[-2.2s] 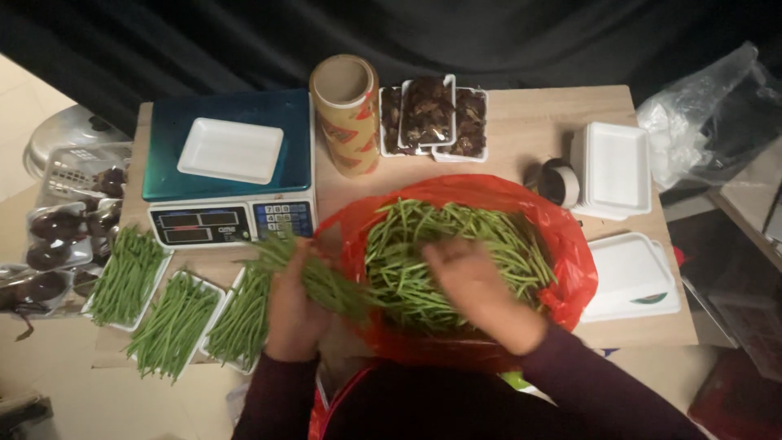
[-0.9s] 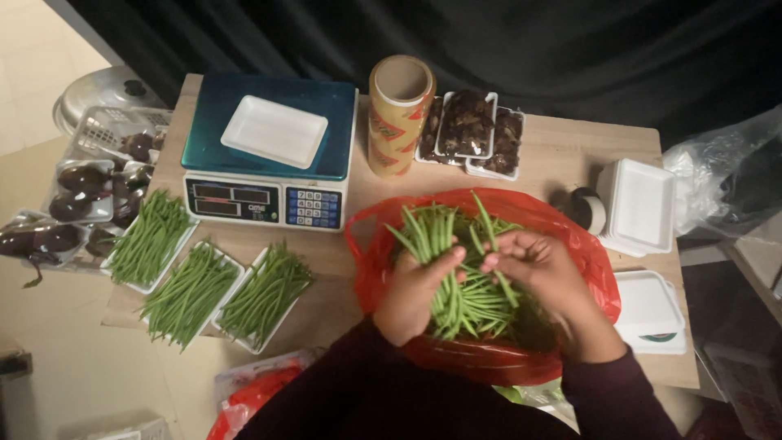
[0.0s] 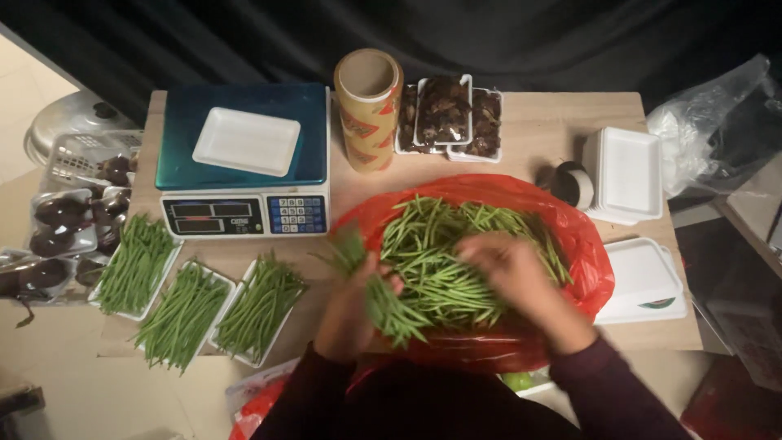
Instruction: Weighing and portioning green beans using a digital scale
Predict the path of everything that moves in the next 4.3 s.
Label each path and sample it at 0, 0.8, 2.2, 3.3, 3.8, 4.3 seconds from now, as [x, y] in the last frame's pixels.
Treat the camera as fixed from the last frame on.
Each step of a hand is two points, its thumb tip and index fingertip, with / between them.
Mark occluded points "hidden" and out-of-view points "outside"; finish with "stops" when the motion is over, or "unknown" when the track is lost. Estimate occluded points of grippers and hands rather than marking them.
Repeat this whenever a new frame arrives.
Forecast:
bunch of green beans: [378, 291] [379, 289] [392, 300] [447, 292] [337, 259] [224, 143]
left hand: [382, 258]/[383, 266] [393, 256]/[388, 267] [398, 263]/[400, 268] [467, 277]/[467, 278] [334, 243]/[331, 244] [247, 187]/[226, 165]
right hand: [463, 255]/[460, 251] [471, 268]/[470, 259] [504, 276]/[505, 266] [463, 300]/[447, 296] [345, 292]/[335, 276] [243, 166]/[237, 155]

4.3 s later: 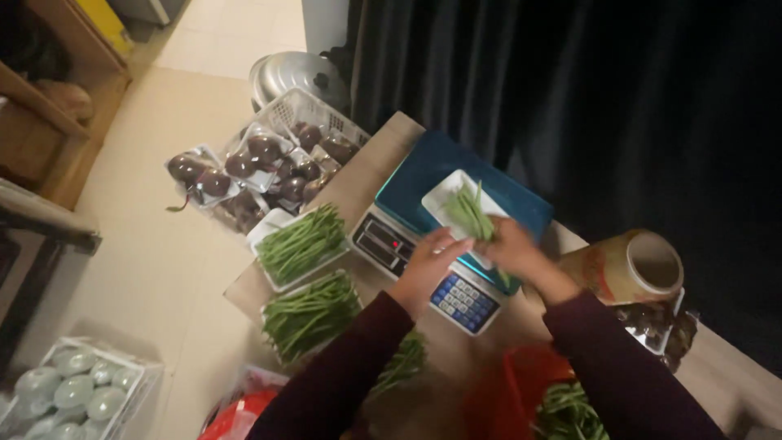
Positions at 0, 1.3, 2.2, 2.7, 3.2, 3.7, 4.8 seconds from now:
bunch of green beans: [477, 224] [472, 212] [500, 233] stops
left hand: [458, 264]/[461, 238] [451, 229]/[446, 175] outside outside outside outside outside
right hand: [474, 250]/[473, 235] [475, 189]/[478, 192] outside outside outside outside outside

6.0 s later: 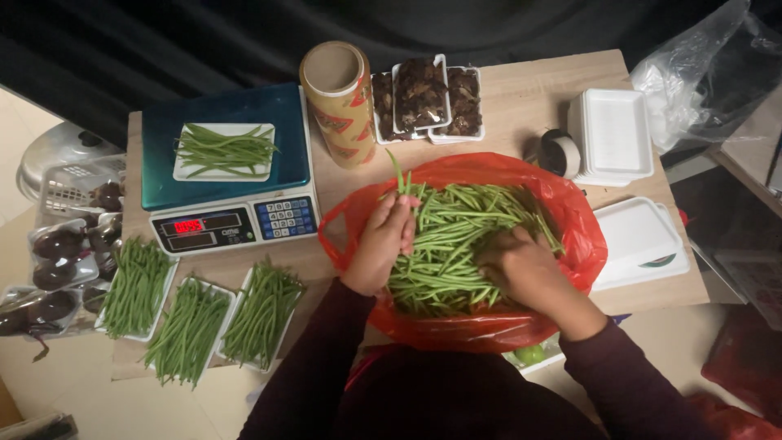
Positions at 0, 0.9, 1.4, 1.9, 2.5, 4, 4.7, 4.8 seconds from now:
bunch of green beans: [404, 205] [387, 202] [455, 216] [371, 207] [416, 213] [378, 204] [409, 240] [423, 241]
left hand: [401, 197]/[418, 205] [390, 198]/[407, 200] [460, 213]/[479, 202] [365, 189]/[381, 182] [420, 205]/[432, 200] [381, 186]/[390, 186] [421, 210]/[435, 217] [430, 213]/[436, 214]
right hand: [481, 274]/[478, 264] [550, 253]/[547, 243] [484, 265]/[479, 256] [484, 227]/[482, 223] [473, 223]/[469, 215] [441, 211]/[433, 206] [437, 260]/[447, 273] [435, 263]/[439, 276]

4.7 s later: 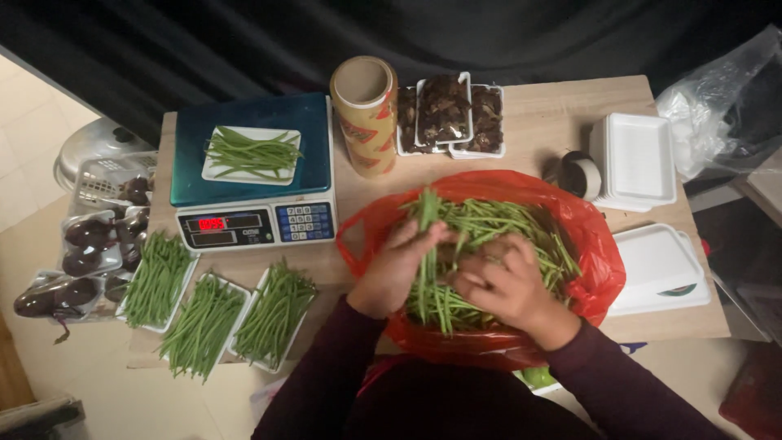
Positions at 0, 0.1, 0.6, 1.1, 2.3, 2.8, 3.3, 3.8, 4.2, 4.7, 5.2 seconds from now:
bunch of green beans: [429, 251] [442, 253] [390, 239] [394, 249] [462, 257] [465, 266] [459, 276] [414, 285] [376, 283] [433, 278] [398, 277]
left hand: [442, 221]/[455, 229] [450, 225]/[456, 227] [396, 211]/[405, 212] [403, 225]/[411, 224] [479, 238]/[487, 232] [478, 265]/[484, 267] [473, 263]/[484, 267] [422, 267]/[430, 272] [386, 260]/[393, 264] [437, 251]/[451, 247] [406, 248]/[422, 247]
right hand: [456, 272]/[464, 285] [453, 275]/[457, 288] [526, 218]/[523, 215] [478, 242]/[479, 235] [470, 264]/[474, 261] [496, 213]/[491, 199] [478, 221]/[469, 217] [450, 248]/[448, 253] [509, 241]/[509, 230] [439, 241]/[443, 232] [516, 237]/[513, 219]

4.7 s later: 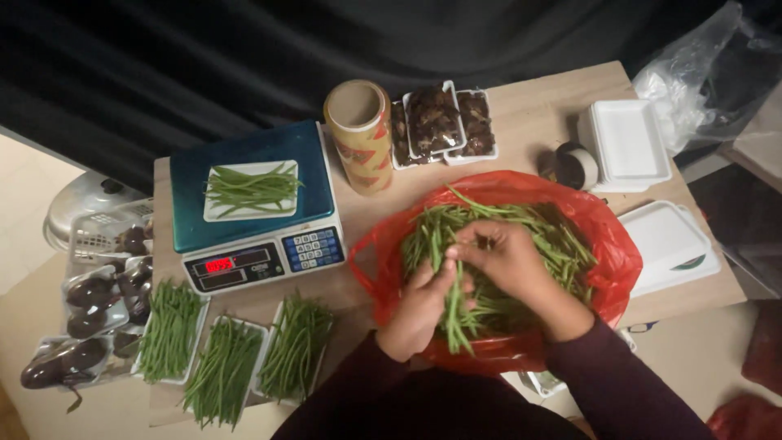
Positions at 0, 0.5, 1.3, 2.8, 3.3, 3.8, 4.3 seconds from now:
bunch of green beans: [451, 291] [415, 294] [426, 297] [357, 310] [327, 301] [278, 267] [241, 187]
left hand: [451, 263]/[463, 256] [419, 264]/[433, 261] [435, 272]/[446, 268] [363, 277]/[371, 265] [324, 264]/[330, 250] [246, 278]/[259, 272] [243, 224]/[250, 228]
right hand: [452, 253]/[454, 244] [522, 237]/[516, 219] [481, 277]/[469, 273] [442, 221]/[434, 212] [334, 283]/[329, 267] [286, 267]/[280, 259] [240, 177]/[252, 165]

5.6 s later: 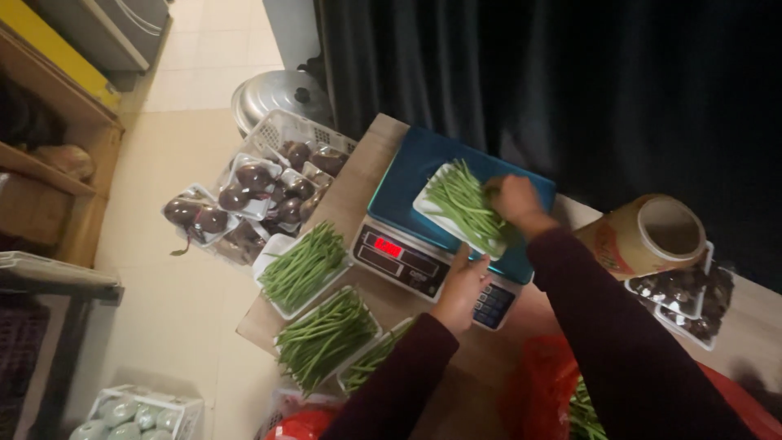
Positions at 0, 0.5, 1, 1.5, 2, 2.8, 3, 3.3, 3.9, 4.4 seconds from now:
small bunch of green beans: hidden hidden hidden hidden hidden outside outside outside [666, 439] outside
left hand: [488, 251]/[465, 240] [489, 279]/[477, 262] [512, 372]/[521, 359] outside outside outside outside outside [688, 418]/[691, 411] [665, 424]/[665, 420]
right hand: [492, 194]/[484, 191] [488, 189]/[478, 186] [625, 285]/[604, 262] outside outside outside outside outside outside outside

